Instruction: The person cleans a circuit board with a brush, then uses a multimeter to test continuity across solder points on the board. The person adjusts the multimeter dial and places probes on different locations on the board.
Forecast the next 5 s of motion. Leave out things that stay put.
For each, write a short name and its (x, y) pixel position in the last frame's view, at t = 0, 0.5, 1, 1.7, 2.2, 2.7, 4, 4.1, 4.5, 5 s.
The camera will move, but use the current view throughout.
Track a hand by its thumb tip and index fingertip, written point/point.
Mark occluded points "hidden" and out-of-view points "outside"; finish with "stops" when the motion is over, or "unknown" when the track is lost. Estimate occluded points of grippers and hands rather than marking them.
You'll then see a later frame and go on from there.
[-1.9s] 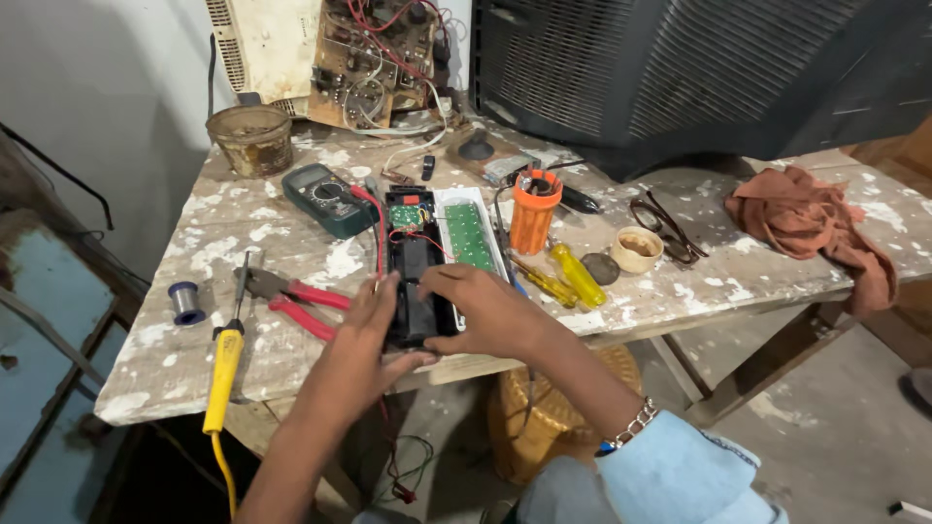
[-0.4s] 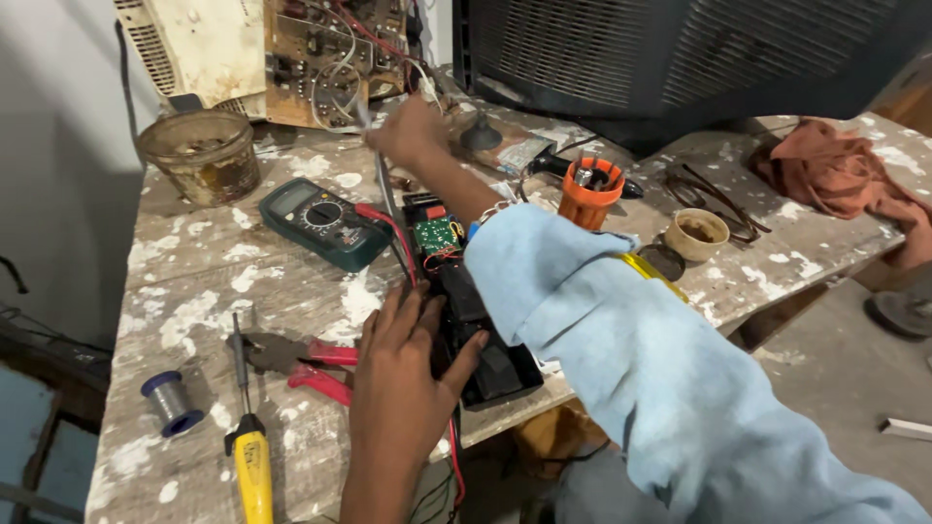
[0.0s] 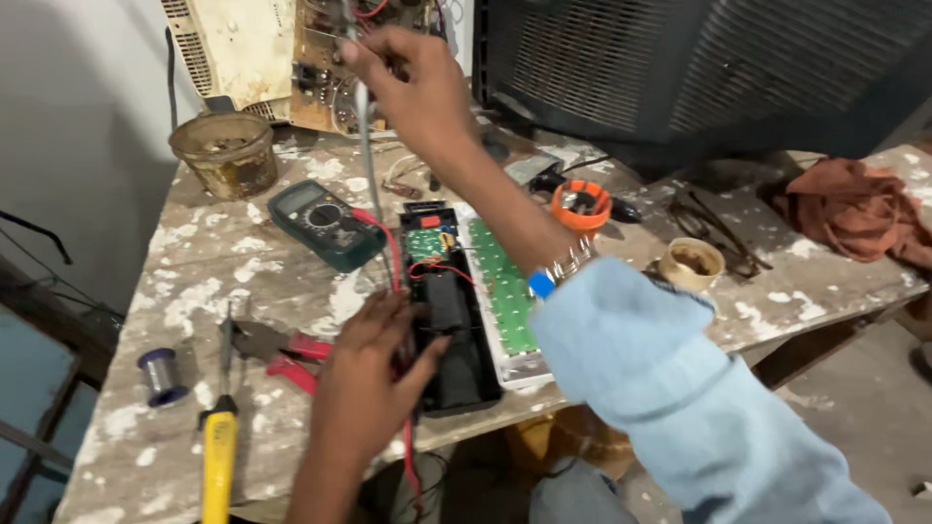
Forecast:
grey toothbrush: (361, 102) (483, 240) (471, 314) (510, 330) (524, 362) (526, 370) (493, 305) (496, 310) (524, 365) (519, 334)
left hand: (439, 345)/(412, 309) (435, 344)/(410, 306) (424, 338)/(404, 311) (424, 340)/(419, 312) (432, 387)/(418, 349) (435, 395)/(422, 353) (421, 331)/(414, 303) (427, 335)/(416, 300) (476, 415)/(429, 326) (476, 415)/(430, 328)
right hand: (333, 39)/(347, 54) (479, 251)/(470, 242) (468, 335)/(453, 304) outside/(509, 508) (537, 367)/(532, 346) unknown

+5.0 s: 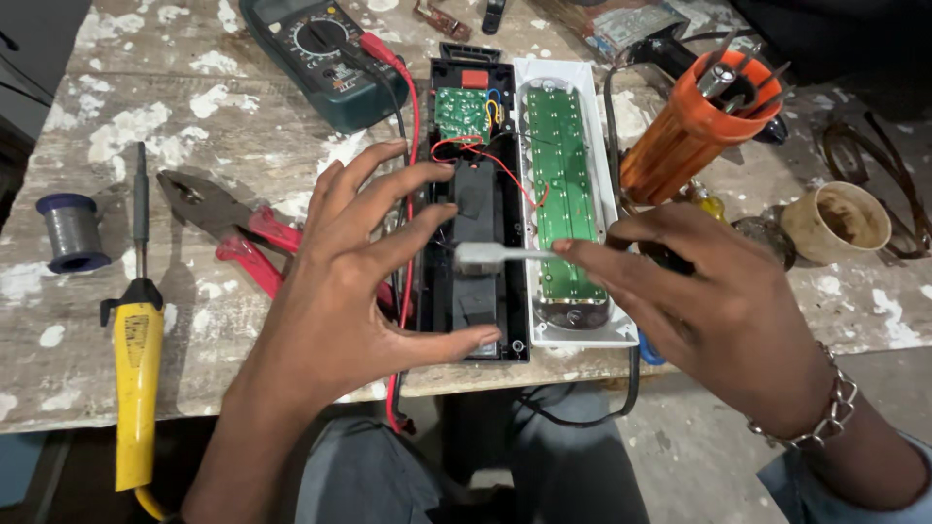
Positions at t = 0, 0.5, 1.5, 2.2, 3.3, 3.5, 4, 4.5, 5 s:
grey toothbrush: (568, 256) (568, 234) (555, 258) (559, 186) (551, 231) (565, 190) (552, 241) (555, 270) (544, 270)
left hand: (484, 341)/(448, 218) (484, 343)/(448, 200) (472, 364)/(459, 173) (476, 318)/(429, 175) (477, 320)/(438, 200) (477, 316)/(438, 199) (478, 313)/(439, 198) (484, 312)/(443, 193) (486, 312)/(447, 197)
right hand: (608, 288)/(570, 245) (634, 261)/(569, 232) (617, 276)/(555, 255) (613, 206)/(564, 177) (595, 232)/(553, 209) (616, 220)/(573, 186) (598, 278)/(560, 226) (610, 340)/(571, 254) (573, 358)/(543, 288)

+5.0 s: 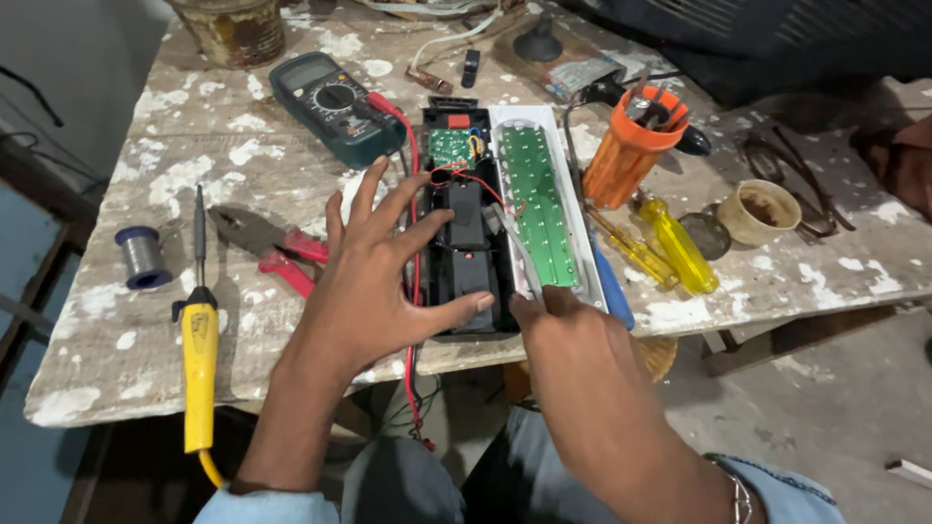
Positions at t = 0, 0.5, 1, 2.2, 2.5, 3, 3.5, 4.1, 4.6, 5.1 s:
grey toothbrush: (529, 272) (515, 261) (508, 278) (512, 249) (498, 259) (488, 268) (481, 258) (483, 251) (488, 265) (508, 248)
left hand: (483, 310)/(442, 219) (485, 316)/(442, 221) (477, 315)/(442, 221) (508, 337)/(438, 214) (485, 305)/(440, 217) (496, 318)/(439, 219) (503, 323)/(440, 230) (501, 320)/(446, 230) (507, 324)/(445, 232) (508, 323)/(442, 233)
right hand: (560, 345)/(529, 288) (554, 341)/(532, 256) (519, 360)/(517, 271) (529, 314)/(525, 260) (520, 331)/(512, 270) (504, 347)/(495, 277) (521, 330)/(492, 262) (521, 321)/(493, 255) (516, 326)/(497, 267) (528, 308)/(516, 254)

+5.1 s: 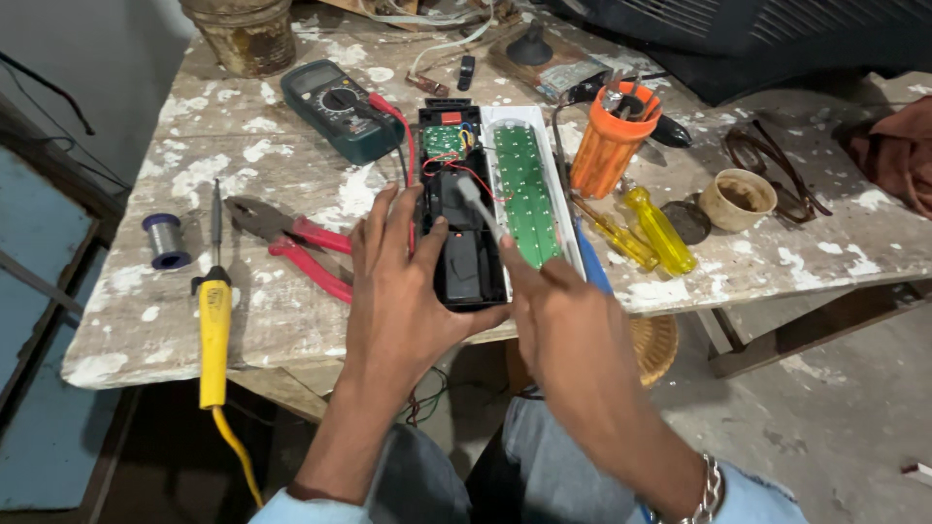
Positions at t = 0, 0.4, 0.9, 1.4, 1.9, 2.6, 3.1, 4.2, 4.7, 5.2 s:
grey toothbrush: (499, 236) (490, 225) (506, 242) (502, 244) (509, 239) (478, 252) (487, 266) (497, 281) (488, 302) (488, 286)
left hand: (502, 308)/(438, 224) (497, 305)/(439, 222) (496, 308)/(436, 226) (496, 304)/(437, 226) (497, 305)/(436, 229) (495, 302)/(434, 221) (499, 298)/(432, 215) (467, 291)/(430, 203) (451, 284)/(425, 198) (455, 289)/(422, 202)
right hand: (519, 292)/(507, 241) (508, 283)/(497, 230) (521, 304)/(514, 246) (514, 292)/(510, 249) (525, 287)/(515, 238) (494, 325)/(487, 264) (508, 346)/(495, 279) (526, 338)/(505, 289) (514, 370)/(496, 312) (507, 354)/(500, 297)

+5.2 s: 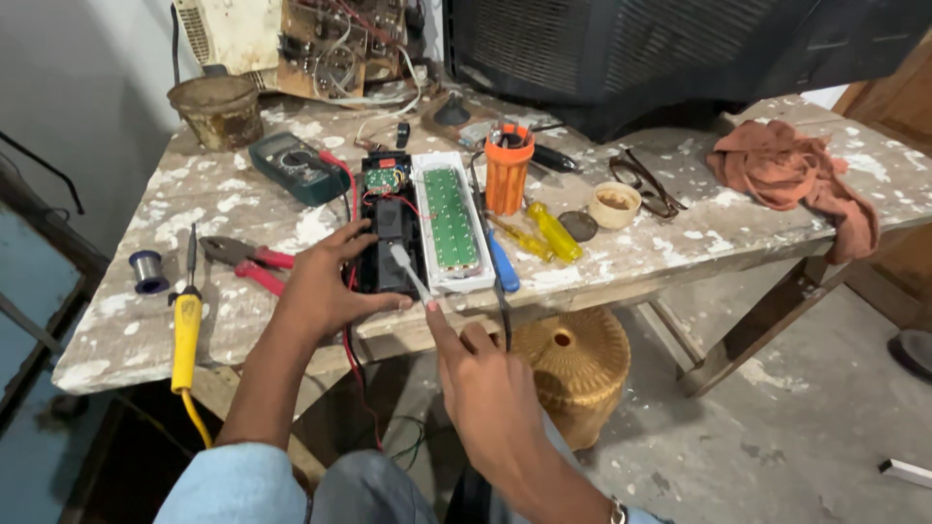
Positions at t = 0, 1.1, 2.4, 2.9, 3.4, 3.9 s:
grey toothbrush: (424, 294) (440, 307) (406, 323) (411, 305) (412, 292) (433, 286)
right hand: (445, 351)/(434, 302) (447, 361)/(448, 317) (454, 399)/(420, 329) (463, 378)/(424, 310) (459, 356)/(424, 299) (465, 355)/(443, 297)

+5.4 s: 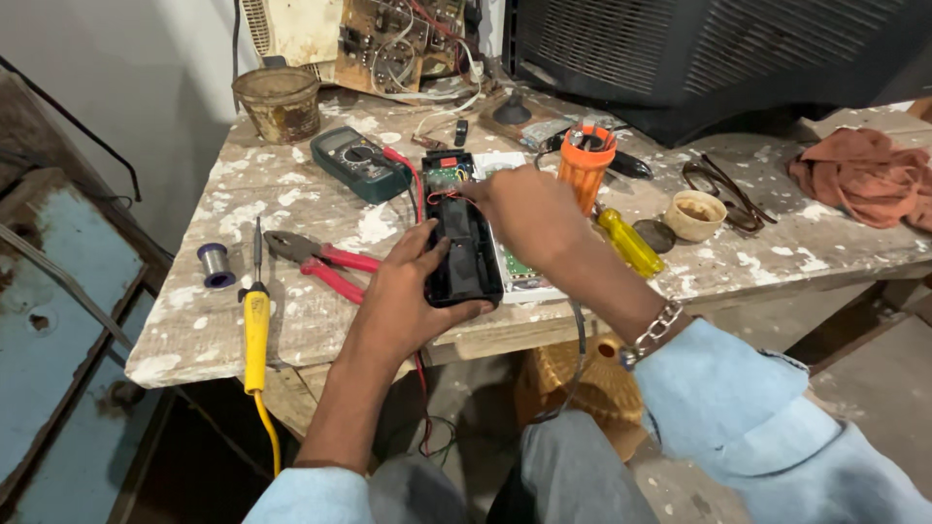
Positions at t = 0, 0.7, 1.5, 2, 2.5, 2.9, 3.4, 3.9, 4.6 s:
grey toothbrush: (466, 189) (485, 157) (512, 147) (525, 191) (518, 184) (539, 217) (548, 249) (533, 268) (551, 237)
left hand: (480, 312)/(441, 242) (483, 310)/(442, 242) (486, 311)/(443, 238) (537, 312)/(524, 276) (533, 312)/(523, 288) (532, 311)/(522, 283) (529, 307)/(519, 281) (521, 304)/(501, 266) (525, 301)/(501, 270)
right hand: (477, 197)/(470, 192) (486, 164)/(488, 166) (526, 175)/(516, 157) (538, 209)/(526, 189) (533, 203)/(518, 185) (567, 249)/(543, 216) (587, 303)/(561, 250) (583, 336)/(549, 274) (574, 270)/(559, 243)

